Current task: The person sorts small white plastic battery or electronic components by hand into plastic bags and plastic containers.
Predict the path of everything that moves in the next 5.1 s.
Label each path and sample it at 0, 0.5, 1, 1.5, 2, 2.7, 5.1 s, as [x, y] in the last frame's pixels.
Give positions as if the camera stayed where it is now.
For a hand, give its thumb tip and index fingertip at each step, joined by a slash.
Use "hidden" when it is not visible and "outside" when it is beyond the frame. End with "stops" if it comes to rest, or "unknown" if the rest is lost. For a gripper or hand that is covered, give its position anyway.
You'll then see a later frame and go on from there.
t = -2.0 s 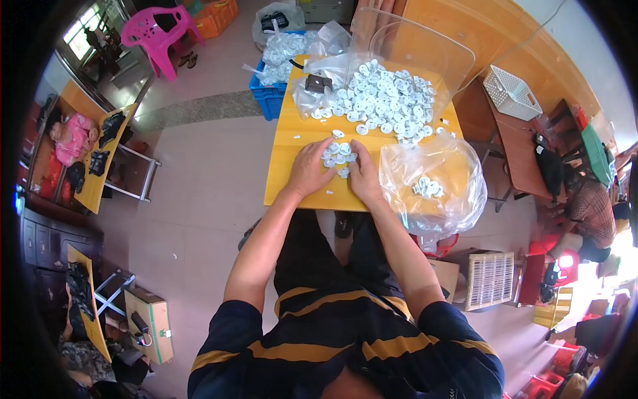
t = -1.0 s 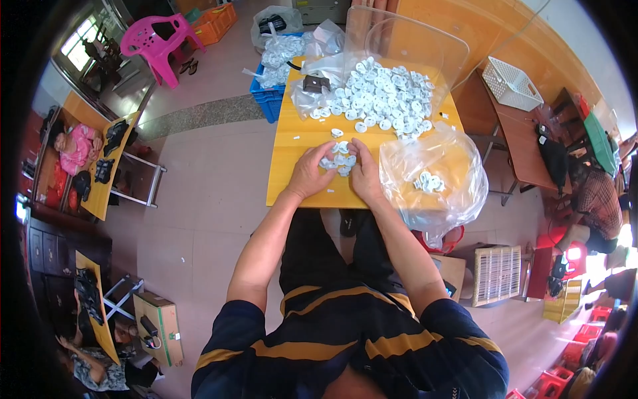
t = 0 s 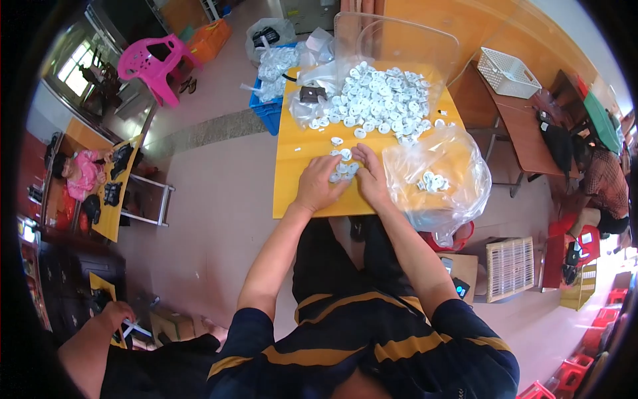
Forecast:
clear plastic bag: [437, 181] [433, 176] [432, 179] [437, 176] [431, 181] [429, 182] [423, 182]
handful of white plastic discs: [343, 171] [338, 175] [439, 185] [429, 174] hidden hidden hidden
left hand: [346, 181]/[341, 157] [349, 178]/[345, 168] [453, 185]/[445, 184] [415, 175]/[412, 155] [363, 153]/[354, 126] [339, 148]/[340, 130] [359, 135]/[361, 118]
right hand: [360, 169]/[356, 146] [415, 161]/[412, 152] [458, 165]/[453, 149] [454, 166]/[456, 155] [462, 162]/[455, 156] [466, 162]/[455, 156] [463, 163]/[450, 161]

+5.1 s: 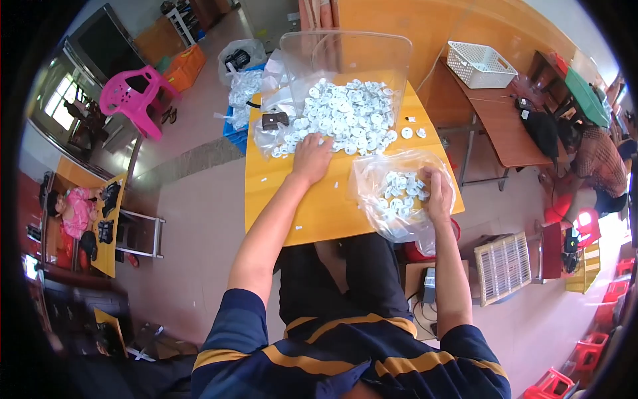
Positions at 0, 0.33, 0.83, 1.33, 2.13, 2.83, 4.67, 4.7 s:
handful of white plastic discs: [318, 146] [320, 176] [317, 178] [318, 177] [327, 178] [363, 161] hidden hidden
left hand: [328, 155]/[329, 138] [324, 183]/[325, 162] [263, 185]/[268, 169] [326, 192]/[316, 163] [338, 190]/[329, 159] [383, 156]/[381, 159] [277, 157]/[278, 137] [277, 156]/[278, 137]

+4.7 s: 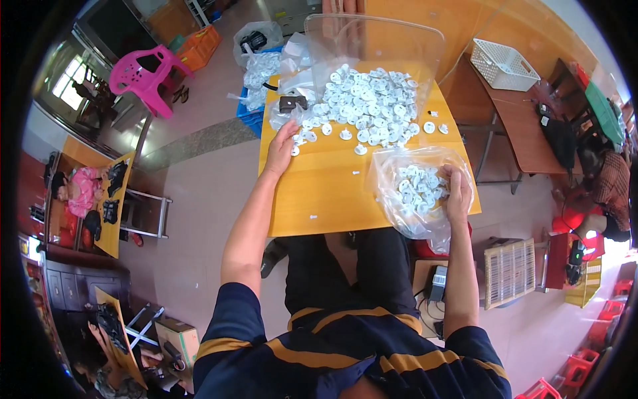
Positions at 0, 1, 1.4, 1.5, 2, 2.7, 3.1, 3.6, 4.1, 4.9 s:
clear plastic bag: [420, 191] [422, 191] [422, 190] [422, 190] [421, 191] [426, 201] [429, 171] [431, 179] [433, 180] [421, 193]
handful of white plastic discs: [302, 138] [310, 158] [307, 162] [308, 162] [305, 169] [431, 165] [433, 172] hidden hidden hidden
left hand: [294, 140]/[296, 121] [320, 168]/[312, 147] [313, 177]/[295, 143] [319, 174]/[306, 141] [316, 167]/[313, 165] [446, 175]/[445, 169] [445, 192]/[441, 177] [410, 143]/[407, 130] [368, 166]/[362, 153] [371, 152]/[372, 129]
right hand: [459, 171]/[446, 169] [457, 171]/[446, 168] [458, 170]/[446, 168] [457, 170]/[446, 168] [455, 171]/[444, 168] [457, 178]/[453, 168] [465, 163]/[454, 158] [467, 162]/[456, 157] [462, 173]/[458, 164] [458, 174]/[445, 172]

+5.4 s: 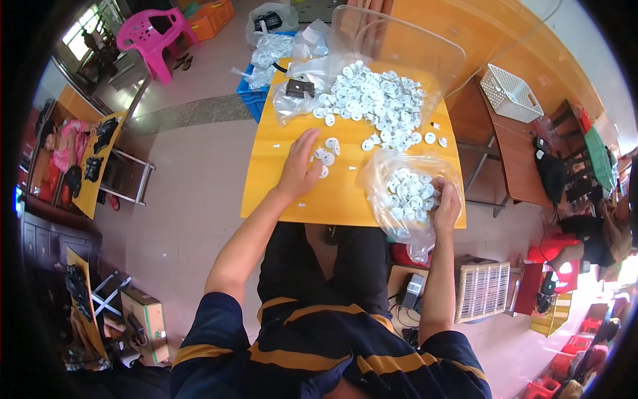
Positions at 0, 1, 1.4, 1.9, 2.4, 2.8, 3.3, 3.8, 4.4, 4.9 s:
handful of white plastic discs: [325, 156] [331, 153] [316, 148] [413, 169] [386, 168] [379, 186] [375, 197] [361, 195] stops
left hand: [320, 161]/[319, 133] [344, 162]/[338, 145] [333, 149]/[324, 147] [426, 175]/[416, 176] [400, 177]/[386, 169] [387, 196]/[377, 184] [388, 203]/[379, 194] [372, 199]/[363, 194] stops
right hand: [449, 184]/[436, 181] [448, 184]/[435, 182] [446, 182]/[435, 179] [445, 184]/[432, 181] [440, 184]/[440, 175] [448, 190]/[453, 175] [412, 203]/[418, 187] [431, 201]/[432, 197] [425, 195]/[432, 189] [420, 202]/[422, 191]

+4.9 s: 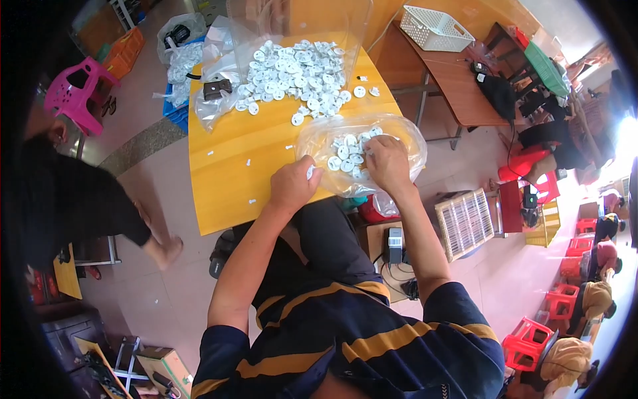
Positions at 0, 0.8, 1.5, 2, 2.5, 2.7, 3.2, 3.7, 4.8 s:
handful of white plastic discs: [309, 173] [309, 172] [309, 172] [281, 161] [254, 153] [257, 155] [247, 155] stops
left hand: [320, 171]/[310, 169] [321, 171]/[310, 169] [320, 170]/[309, 170] [293, 155]/[288, 154] [265, 151]/[256, 137] [272, 150]/[264, 134] [344, 181]/[346, 154] [323, 169]/[333, 150] [320, 169]/[329, 148]
right hand: [369, 158]/[367, 146] [364, 158]/[357, 143] [366, 153]/[360, 146] [374, 150]/[371, 145] [353, 169]/[351, 161] [353, 180]/[352, 170] [382, 192]/[398, 154] [397, 170]/[407, 143] [360, 163]/[357, 155]

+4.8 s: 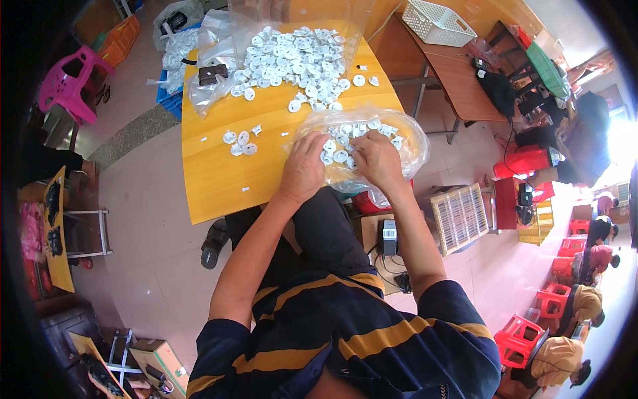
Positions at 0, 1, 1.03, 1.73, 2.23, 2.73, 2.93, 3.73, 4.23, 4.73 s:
right hand: [358, 153]/[354, 145] [383, 143]/[380, 134] [384, 143]/[382, 134] [373, 134]/[372, 130] [378, 141]/[369, 130] [391, 142]/[376, 125] [407, 140]/[394, 122] [404, 160]/[395, 150] [396, 352]/[347, 348] [482, 377]/[374, 394]

